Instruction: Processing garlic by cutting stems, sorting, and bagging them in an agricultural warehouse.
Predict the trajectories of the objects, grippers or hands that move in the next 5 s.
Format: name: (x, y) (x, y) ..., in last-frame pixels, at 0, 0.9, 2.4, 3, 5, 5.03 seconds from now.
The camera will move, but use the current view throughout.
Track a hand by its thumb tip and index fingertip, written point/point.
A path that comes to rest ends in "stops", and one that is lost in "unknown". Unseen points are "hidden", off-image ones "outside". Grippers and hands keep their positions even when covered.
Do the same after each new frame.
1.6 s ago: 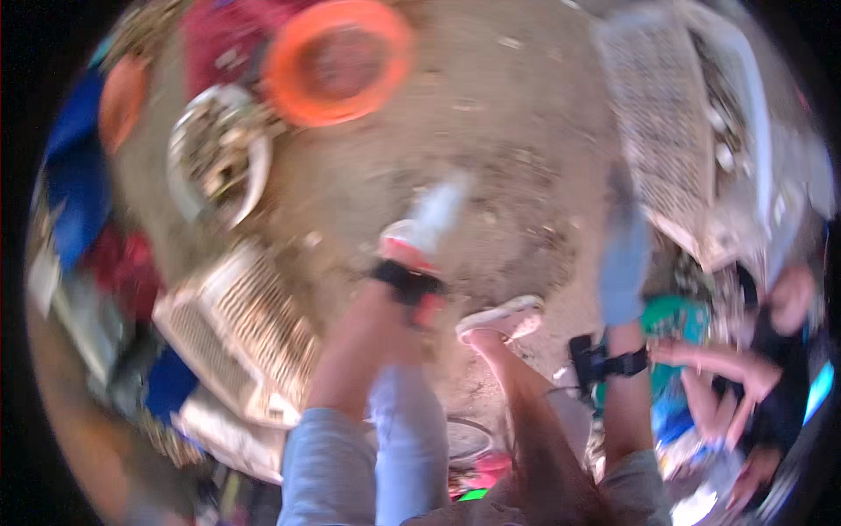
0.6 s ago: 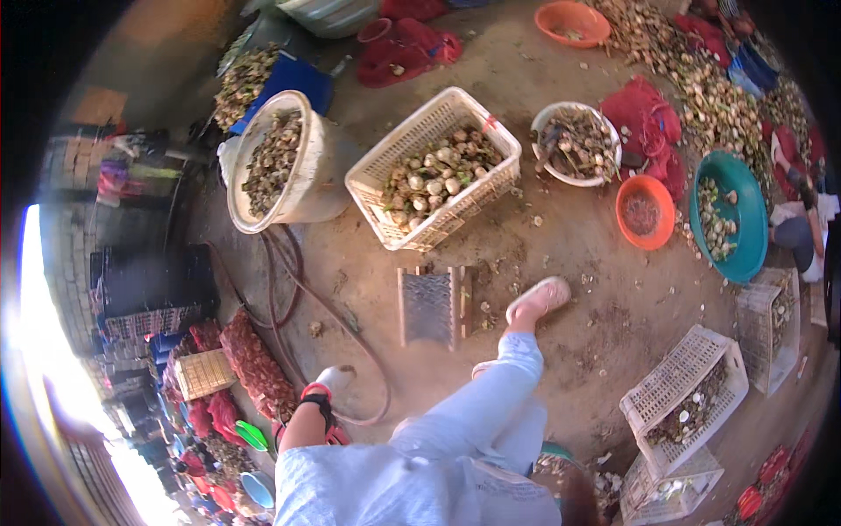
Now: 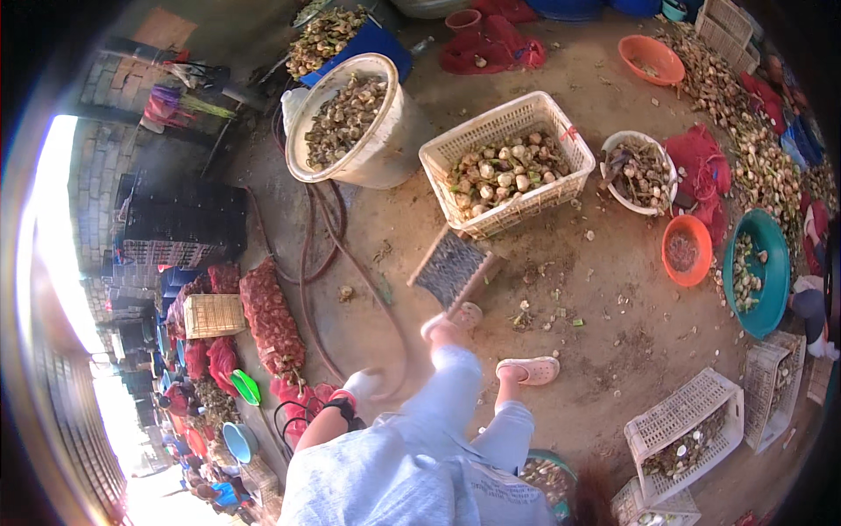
long knife: hidden hidden (270, 352) (270, 352) (251, 286) (249, 287)
left hand: (377, 379)/(381, 370) (372, 236)/(368, 239) (359, 409)/(365, 409) (301, 381)/(309, 383) (293, 326)/(300, 323) (294, 327)/(301, 324)
right hand: (571, 483)/(570, 480) (382, 446)/(388, 444) (261, 275)/(267, 272) (262, 350)/(264, 344) (252, 283)/(256, 282) (251, 283)/(256, 283)

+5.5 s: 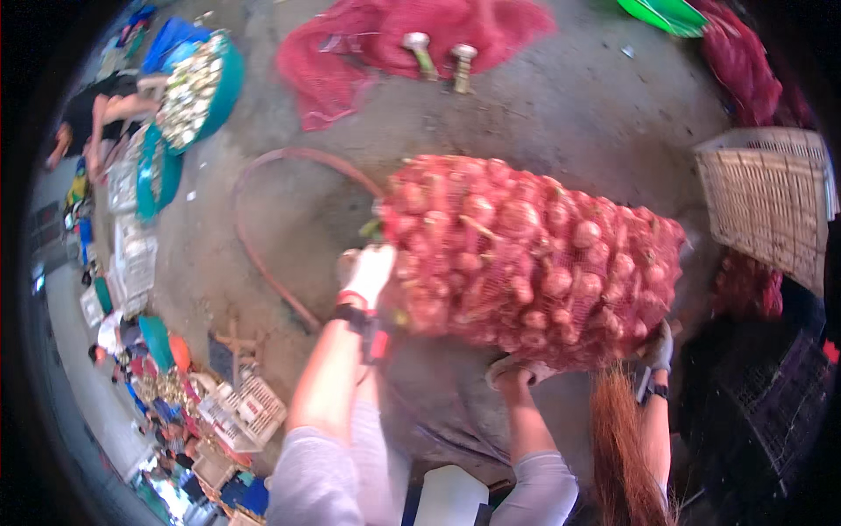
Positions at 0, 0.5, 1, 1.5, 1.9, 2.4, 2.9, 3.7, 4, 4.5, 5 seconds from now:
red mesh sack full of garlic: (530, 260) (423, 285) (118, 287) (196, 246) stops
long knife: (647, 379) (578, 370) (416, 337) (207, 268) (248, 239) (481, 53) (462, 72) (564, 126) hidden hidden hidden
garlic bulb with brownish stem: (464, 62) (464, 62) (464, 62) (464, 62) (464, 62) (464, 62) (476, 67) (548, 152) outside (93, 206) (140, 221)
left hand: (387, 259)/(388, 259) (267, 252)/(284, 257) (80, 354)/(84, 354) (216, 384)/(224, 379) (195, 296)/(202, 294) (394, 106)/(395, 110) (438, 72)/(425, 70) (195, 192)/(200, 189) (105, 263)/(127, 251) (141, 423)/(146, 416) (157, 426)/(168, 422)
right hand: (657, 320)/(652, 311) (623, 350)/(631, 317) (148, 265)/(155, 259) (208, 307)/(225, 283) (257, 282)/(278, 264) (504, 74)/(510, 70) (475, 94)/(478, 89) (558, 178)/(570, 172) outside (63, 260)/(63, 240) (101, 245)/(105, 227)

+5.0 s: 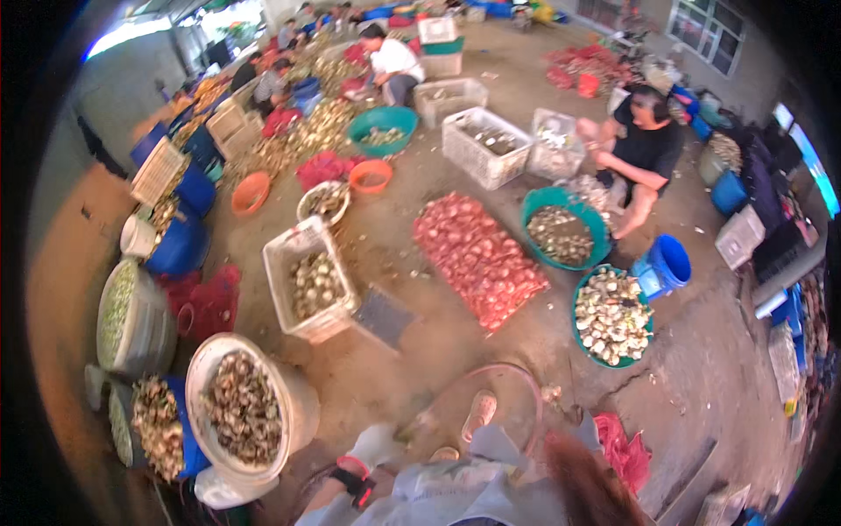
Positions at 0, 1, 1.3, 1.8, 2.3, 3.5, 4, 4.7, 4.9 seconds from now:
garlic bulb with green stem: hidden hidden hidden (383, 235) (409, 187) (409, 187) (409, 187) hidden hidden
garlic bulb with brownish stem: (552, 397) hidden hidden hidden (417, 204) (417, 204) hidden hidden hidden
left hand: (408, 442)/(402, 432) (386, 246)/(393, 247) (373, 254)/(375, 256) (383, 203)/(381, 213) (367, 198)/(365, 205) (319, 339)/(322, 339) (339, 315)/(341, 315) (327, 337)/(331, 334) (324, 330)/(329, 328)
right hand: (563, 420)/(571, 410) (413, 240)/(419, 237) (430, 214)/(438, 215) (448, 205)/(451, 206) (457, 196)/(459, 197) (416, 233)/(423, 230) (349, 209)/(357, 205) (314, 236)/(314, 234) (314, 232)/(315, 231)

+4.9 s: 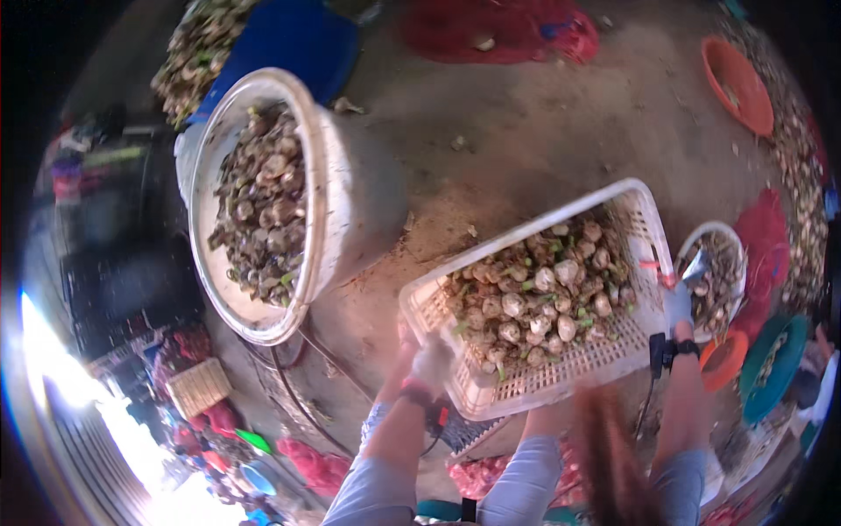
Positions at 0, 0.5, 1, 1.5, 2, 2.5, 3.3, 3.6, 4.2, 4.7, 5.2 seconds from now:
white plastic crate with red tie: (539, 300) (544, 394) (179, 466) (216, 470) (114, 435) (56, 353) (197, 208) (250, 188) (234, 192) (156, 168) (235, 164)
left hand: (435, 334)/(439, 342) (355, 402)/(379, 391) (225, 513)/(230, 507) outside (122, 472)/(126, 461) (52, 339)/(54, 327) (95, 419)/(99, 411) (256, 381)/(268, 378) (203, 358)/(215, 340) (126, 361)/(138, 348) (179, 323)/(190, 317)
right hand: (659, 283)/(664, 275) (782, 403)/(790, 384) unknown

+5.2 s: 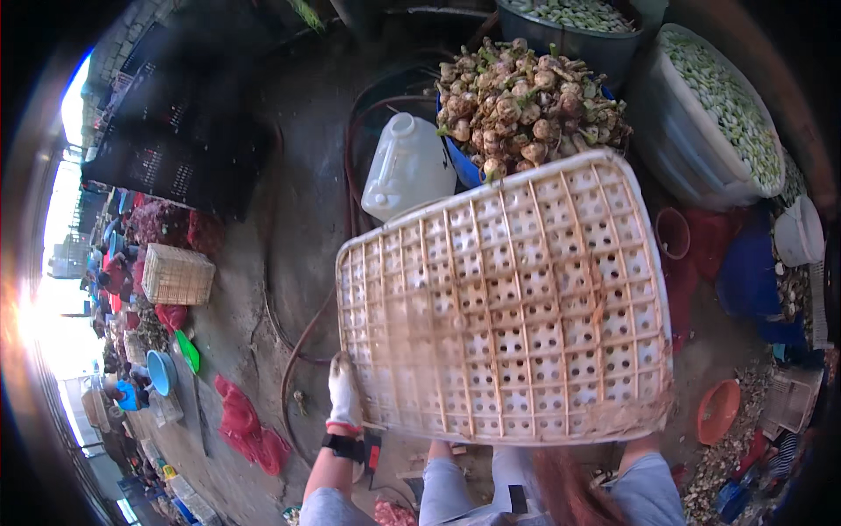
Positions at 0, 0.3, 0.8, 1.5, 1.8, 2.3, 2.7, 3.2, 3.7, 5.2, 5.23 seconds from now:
white plastic crate with red tie: (506, 305) (502, 313) (500, 295) (638, 368) (701, 394) (670, 422) (629, 449) outside stops
left hand: (344, 360)/(349, 353) (329, 368)/(337, 360) (295, 398)/(319, 379) (387, 386)/(406, 377) (521, 453)/(532, 449) (532, 457)/(529, 459) (548, 449)/(542, 450) (547, 446)/(540, 444) (535, 461)/(535, 458) (589, 479)/(592, 471) (589, 475)/(594, 466)

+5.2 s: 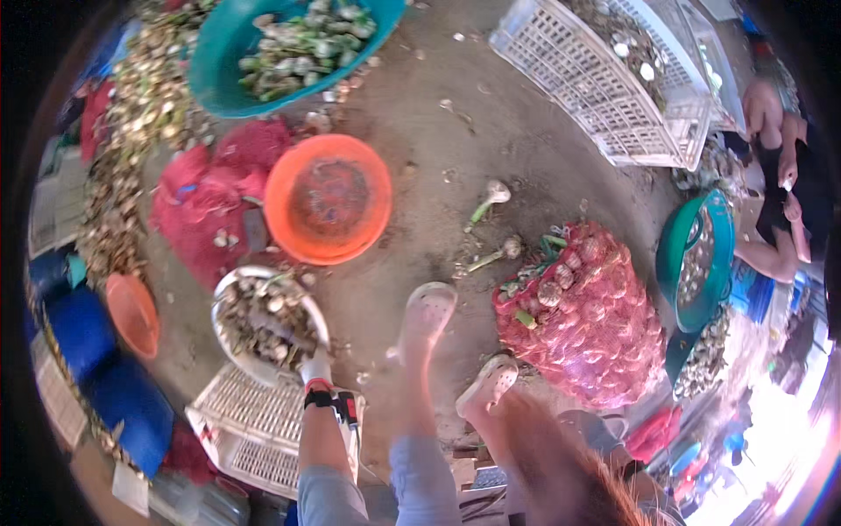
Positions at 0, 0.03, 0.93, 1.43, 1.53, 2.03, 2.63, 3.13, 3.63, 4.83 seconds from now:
long knife: hidden hidden (579, 343) (548, 285) (542, 288) (518, 309) (528, 363) (535, 404) (551, 412) (560, 418)
left hand: (318, 350)/(312, 353) (317, 348)/(309, 353) (537, 264)/(520, 256) (516, 262)/(511, 259) (510, 264)/(508, 261) (470, 283)/(466, 278) (440, 264)/(436, 265) (525, 261)/(512, 245) (570, 312)/(566, 307) (491, 353)/(491, 349)
right hand: (567, 421)/(564, 413) (562, 422)/(558, 414) (560, 378)/(566, 377) (536, 311)/(549, 288) (529, 309)/(546, 287) (513, 331)/(530, 304) (515, 347)/(527, 327) (525, 465)/(543, 441) (543, 471)/(559, 446) (552, 431)/(563, 401)

